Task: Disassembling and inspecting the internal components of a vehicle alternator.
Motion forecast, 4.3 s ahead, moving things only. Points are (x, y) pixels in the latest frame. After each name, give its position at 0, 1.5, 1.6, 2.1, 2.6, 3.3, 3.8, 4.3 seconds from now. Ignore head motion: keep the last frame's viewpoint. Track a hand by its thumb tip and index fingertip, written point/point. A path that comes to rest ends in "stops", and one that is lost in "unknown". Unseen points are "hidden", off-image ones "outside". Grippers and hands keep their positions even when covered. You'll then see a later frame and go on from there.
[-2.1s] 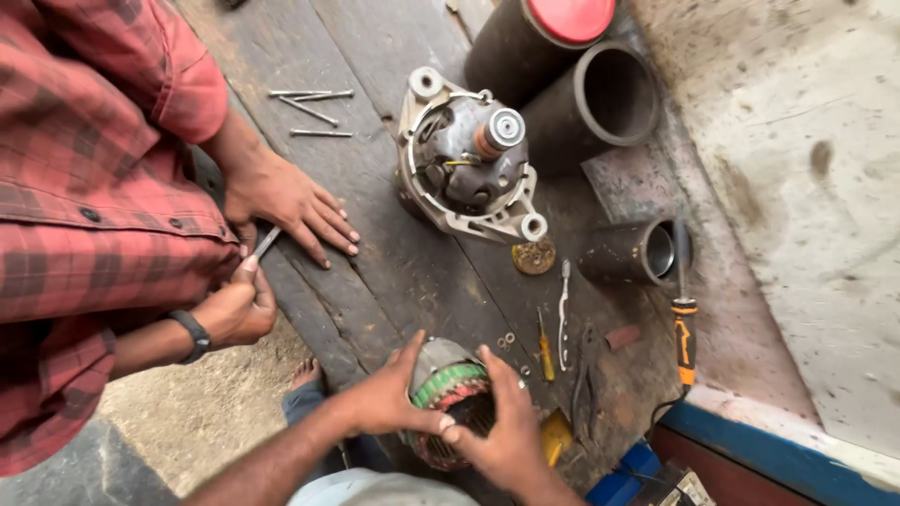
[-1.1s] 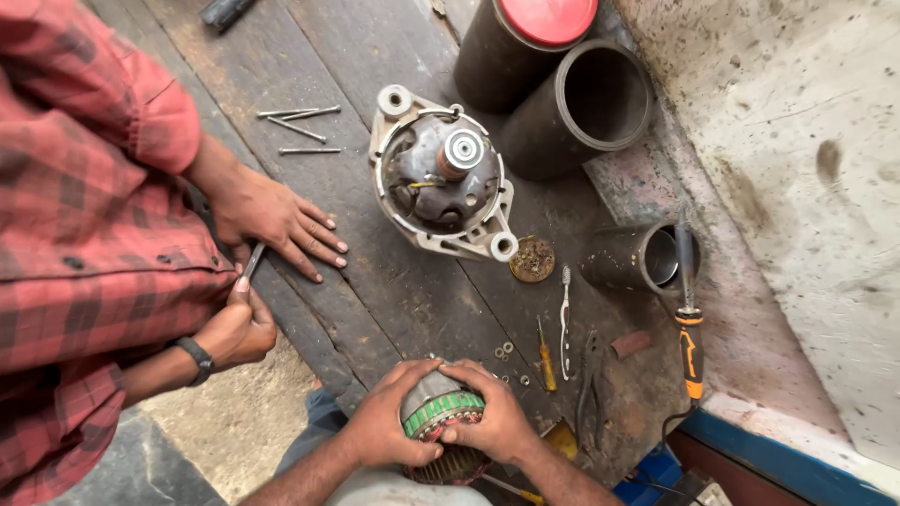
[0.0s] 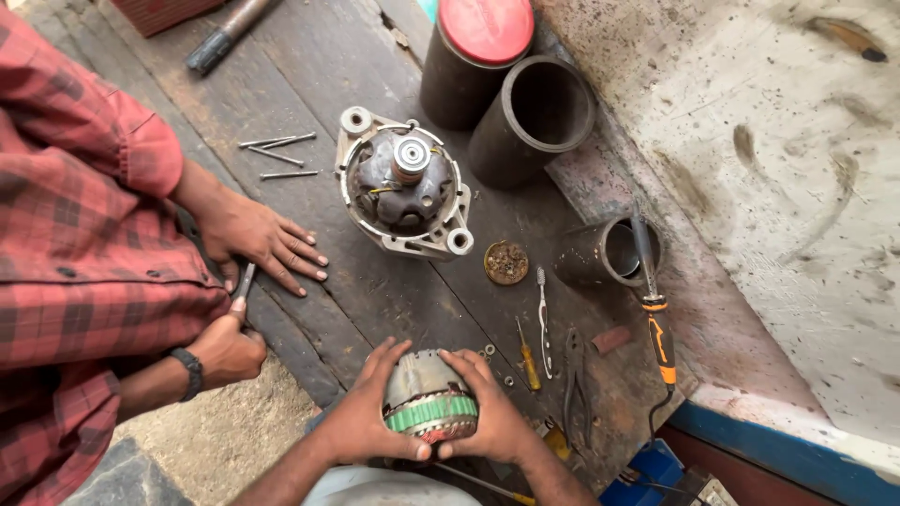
alternator stator housing with green band: (429, 403) (422, 403) (421, 401) (419, 405) (406, 400) (417, 393) (432, 387) (420, 383)
left hand: (425, 457)/(402, 342) (416, 454)/(396, 349) (414, 454)/(395, 349) (403, 440)/(389, 344) (390, 431)/(374, 347) (394, 407)/(375, 350) (403, 357)/(402, 362) (387, 341)/(405, 363)
right hand: (439, 460)/(446, 354) (422, 449)/(427, 351) (420, 448)/(425, 351) (423, 431)/(432, 339) (418, 421)/(441, 336) (437, 381)/(448, 341) (483, 352)/(451, 360) (466, 349)/(445, 354)

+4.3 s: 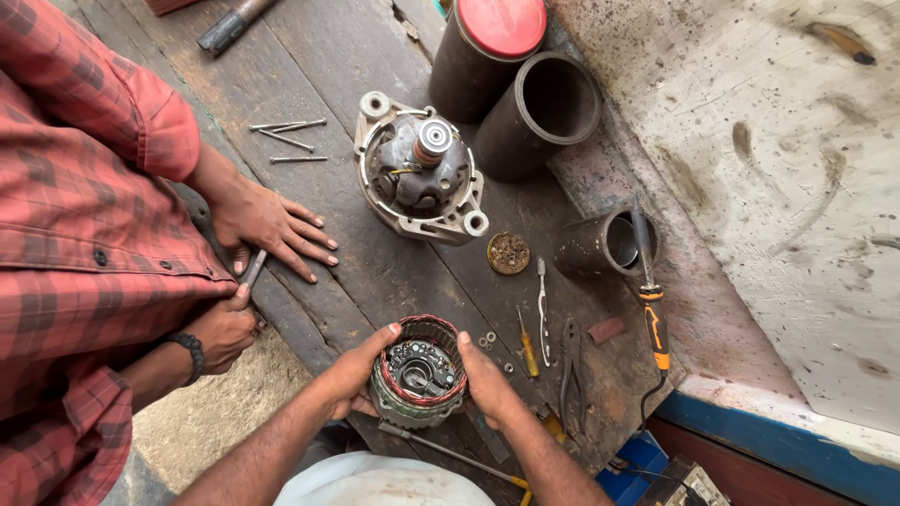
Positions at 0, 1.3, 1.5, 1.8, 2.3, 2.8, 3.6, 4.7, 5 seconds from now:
alternator stator housing with green band: (419, 370) (446, 377) (441, 377) (425, 368) (420, 365) (430, 364) (412, 366) (399, 349) (403, 347)
T-wrench with yellow handle: (457, 455) (457, 455) (457, 455) (457, 455) (457, 455) (465, 454) (466, 447) (469, 437) (467, 448)
left hand: (389, 326)/(403, 352) (423, 346)/(398, 344) (415, 356)/(393, 349) (394, 345)/(382, 347) (388, 341)/(379, 347) (400, 339)/(384, 340) (388, 320)/(398, 344) (364, 296)/(384, 326) (369, 295)/(390, 330)
right hand: (466, 335)/(442, 343) (498, 330)/(468, 352) (534, 338)/(526, 344) (529, 360)/(543, 345) (522, 374)/(531, 371) (488, 470)/(498, 454) (493, 466)/(501, 451) (500, 458)/(509, 446) (494, 442)/(507, 416)

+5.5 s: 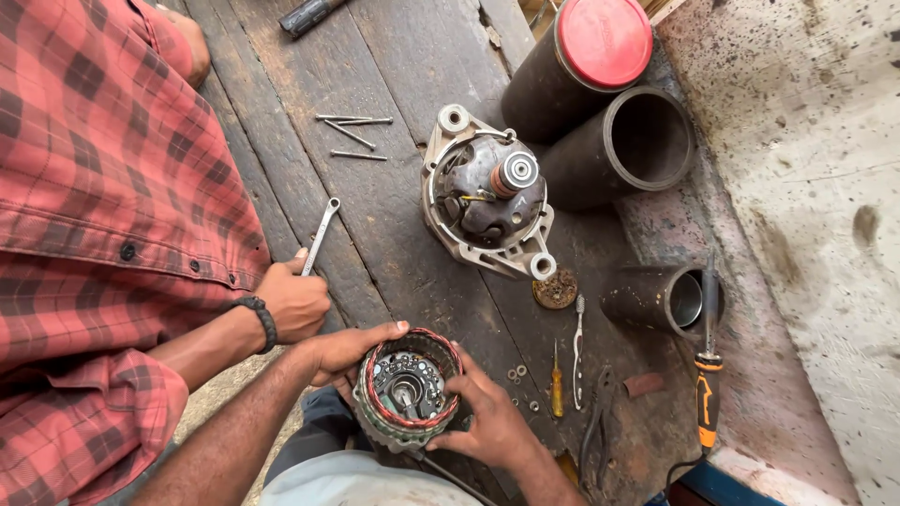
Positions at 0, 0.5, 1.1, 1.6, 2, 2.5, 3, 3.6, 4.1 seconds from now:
alternator stator housing with green band: (408, 388) (426, 398) (443, 407) (440, 425) stops
wooden tool drawer: hidden hidden hidden hidden (260, 300) (252, 310) (214, 340) (184, 365) (184, 365)
red-handled screwdriver: hidden hidden hidden hidden hidden (282, 322) (282, 322) (213, 379) (171, 384)
left hand: (399, 322)/(397, 368) (417, 325)/(417, 349) (313, 371)/(318, 371) (270, 291)/(299, 288) (278, 302)/(291, 297) (259, 321)/(241, 337) (175, 374)/(157, 377) (165, 407)/(194, 376) (134, 421)/(148, 388)
right hand: (429, 446)/(446, 382) (433, 460)/(462, 414) (447, 479)/(490, 392) outside/(514, 408) outside/(530, 440) outside/(537, 449) outside/(556, 457) outside/(574, 465) outside/(577, 457)

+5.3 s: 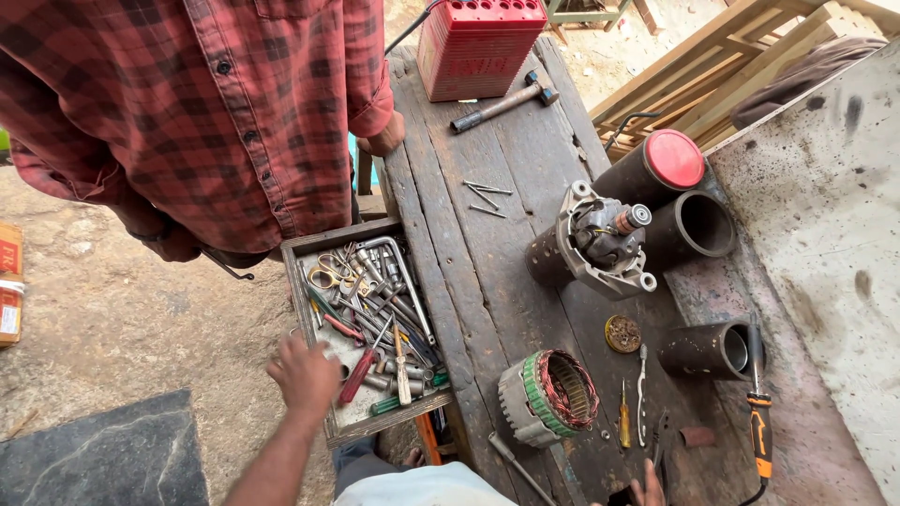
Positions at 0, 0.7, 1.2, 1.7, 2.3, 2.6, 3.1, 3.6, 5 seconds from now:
alternator stator housing with green band: (547, 398) (547, 398) (547, 398) (547, 398) (547, 398) (537, 388) (514, 390) stops
thin flat metal blade: hidden hidden (330, 223) (438, 306) (615, 443) (644, 406) (692, 438) (586, 401) (566, 345)
left hand: (335, 363)/(327, 351) (341, 255)/(326, 255) (328, 236)/(325, 234) (370, 267)/(364, 262) (601, 422)/(607, 392) (527, 373)/(519, 340) (498, 367)/(507, 343) (494, 361)/(506, 342) (505, 360)/(519, 345)

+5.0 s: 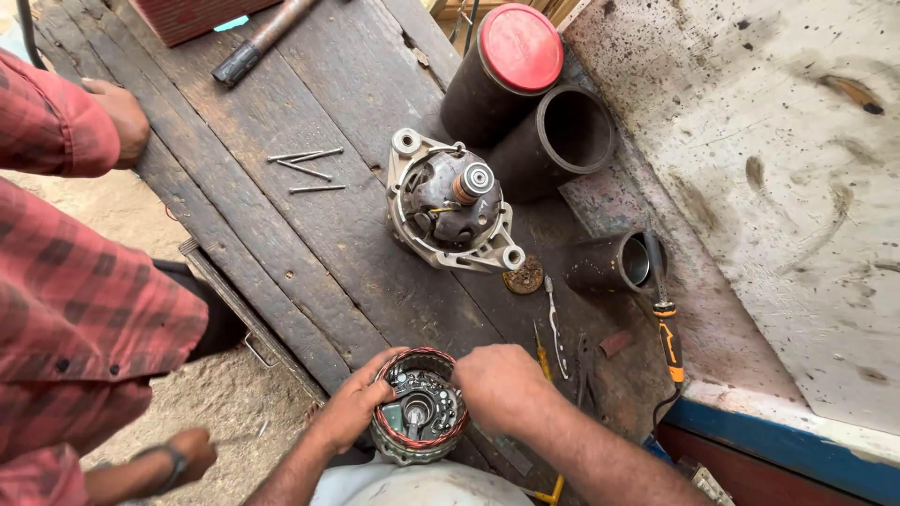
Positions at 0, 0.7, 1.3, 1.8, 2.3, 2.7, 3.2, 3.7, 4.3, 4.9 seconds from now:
thin flat metal blade: (447, 361) (451, 374) (454, 385) (449, 378) hidden hidden hidden (449, 380) (453, 378) (446, 393)
right hand: (482, 404)/(472, 403) (480, 412)/(465, 403) (477, 405)/(463, 397) (467, 400)/(457, 396) (457, 416)/(448, 397) (457, 420)/(452, 406) (460, 415)/(453, 401) (468, 412)/(455, 397) (479, 403)/(465, 403) (471, 424)/(457, 415)

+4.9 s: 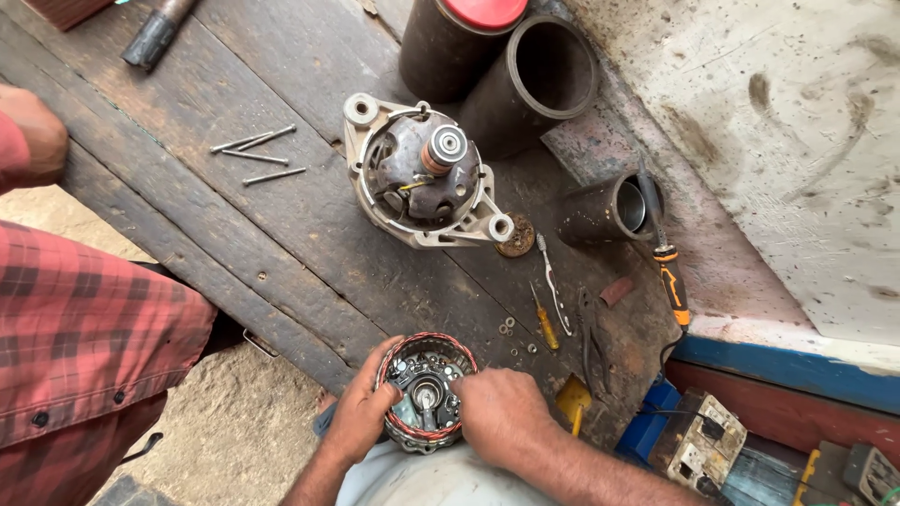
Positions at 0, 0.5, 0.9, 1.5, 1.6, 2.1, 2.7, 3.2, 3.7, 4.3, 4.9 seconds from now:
alternator stator housing with green band: (425, 391) (425, 391) (418, 395) (426, 393) (426, 394) (438, 391) (467, 391) (460, 392) (450, 396) (460, 396) (459, 399)
thin flat metal blade: (446, 379) (456, 365) (446, 372) (444, 381) (445, 380) (467, 374) (507, 407) (486, 382) (490, 389) (490, 404) (488, 399)
left hand: (394, 389)/(402, 338) (394, 389)/(404, 337) (383, 397)/(399, 342) (393, 397)/(403, 339) (392, 399)/(402, 339) (406, 386)/(406, 339) (448, 372)/(423, 340) (453, 391)/(412, 345) (445, 401)/(396, 355) (458, 414)/(396, 367) (459, 415)/(400, 365)
right hand: (475, 410)/(460, 400) (475, 385)/(468, 375) (472, 400)/(465, 399) (466, 410)/(462, 400) (465, 410)/(463, 402) (513, 416)/(491, 385) (541, 430)/(523, 413) (532, 419)/(525, 414) (526, 426)/(522, 425) (513, 435)/(513, 436) (514, 435)/(505, 415)

